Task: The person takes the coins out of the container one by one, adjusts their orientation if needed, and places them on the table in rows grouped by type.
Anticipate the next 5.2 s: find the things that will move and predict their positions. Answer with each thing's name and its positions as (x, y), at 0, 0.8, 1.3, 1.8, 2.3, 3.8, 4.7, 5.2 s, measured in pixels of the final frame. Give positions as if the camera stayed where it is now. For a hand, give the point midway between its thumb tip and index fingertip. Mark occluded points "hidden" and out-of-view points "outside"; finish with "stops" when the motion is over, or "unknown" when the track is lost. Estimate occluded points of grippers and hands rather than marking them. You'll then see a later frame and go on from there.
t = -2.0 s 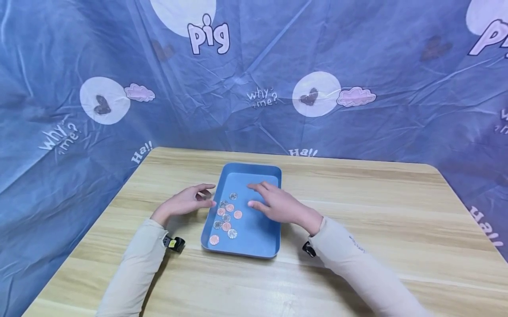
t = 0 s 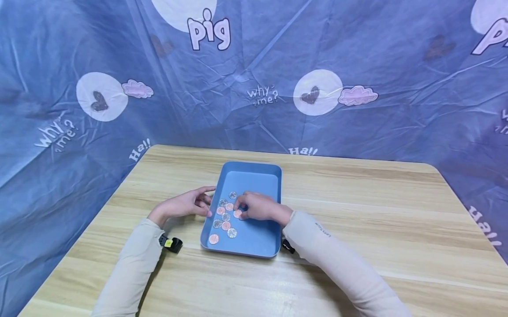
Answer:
copper coin: (238, 214) (240, 213) (239, 211) (246, 202) (266, 190) (310, 182) (307, 191) (305, 192)
right hand: (242, 217) (243, 216) (242, 213) (250, 203) (270, 190) (317, 183) (312, 192) (310, 194)

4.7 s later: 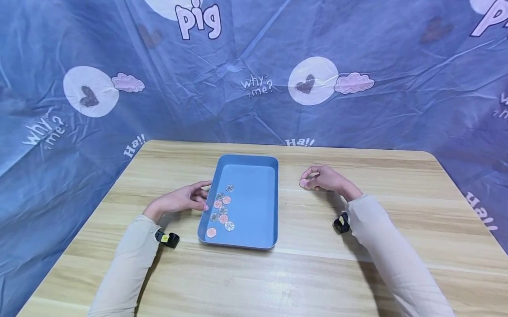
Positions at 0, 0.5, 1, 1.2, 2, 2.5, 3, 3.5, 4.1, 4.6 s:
right hand: (308, 184) (307, 186) (307, 186) (307, 183) (302, 157) (276, 165) (252, 186) (237, 210) (232, 228) (232, 229)

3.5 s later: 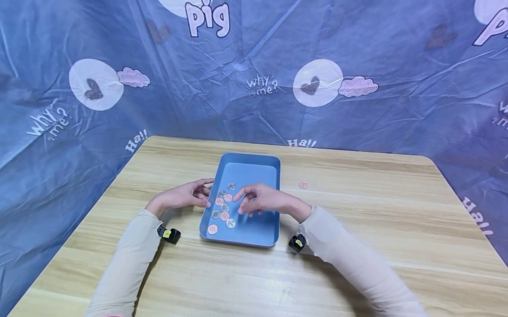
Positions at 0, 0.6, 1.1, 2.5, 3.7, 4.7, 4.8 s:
silver coin: (231, 223) (231, 223) (231, 224) (230, 224) (235, 225) (242, 211) (244, 209)
right hand: (240, 208) (234, 226) (235, 227) (234, 229) (239, 229) (247, 215) (249, 212)

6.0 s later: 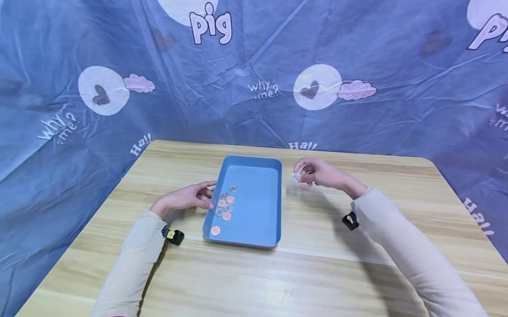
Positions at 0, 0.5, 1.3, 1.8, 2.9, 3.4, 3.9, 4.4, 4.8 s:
silver coin: (296, 177) (316, 182) (318, 188) (314, 187) (313, 188) (314, 189) (313, 190) (311, 193) (305, 196)
right hand: (302, 178) (323, 183) (324, 189) (320, 189) (321, 190) (321, 191) (321, 194) (317, 196) (313, 199)

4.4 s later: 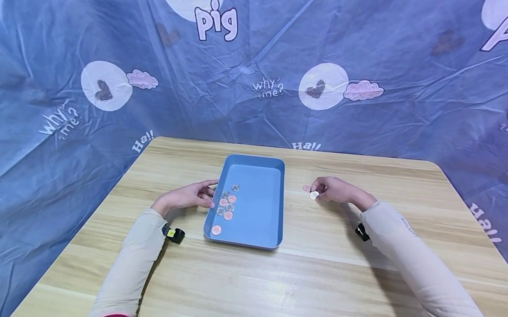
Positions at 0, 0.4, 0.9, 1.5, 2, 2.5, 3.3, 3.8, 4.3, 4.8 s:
silver coin: (314, 195) (308, 198) (307, 200) stops
right hand: (321, 198) (316, 201) (313, 203) (315, 196) (305, 180) (270, 194) (233, 207) (229, 214) (231, 218) (231, 220)

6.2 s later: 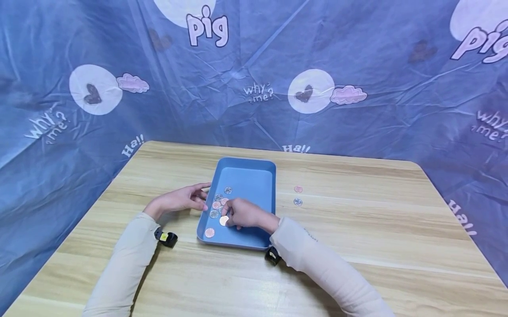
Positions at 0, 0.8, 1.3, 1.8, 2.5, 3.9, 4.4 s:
copper coin: (224, 220) (224, 221) (223, 222) (222, 219) (241, 204) (300, 180) (310, 187)
right hand: (228, 224) (229, 224) (224, 225) (227, 222) (244, 206) (307, 183) (317, 189)

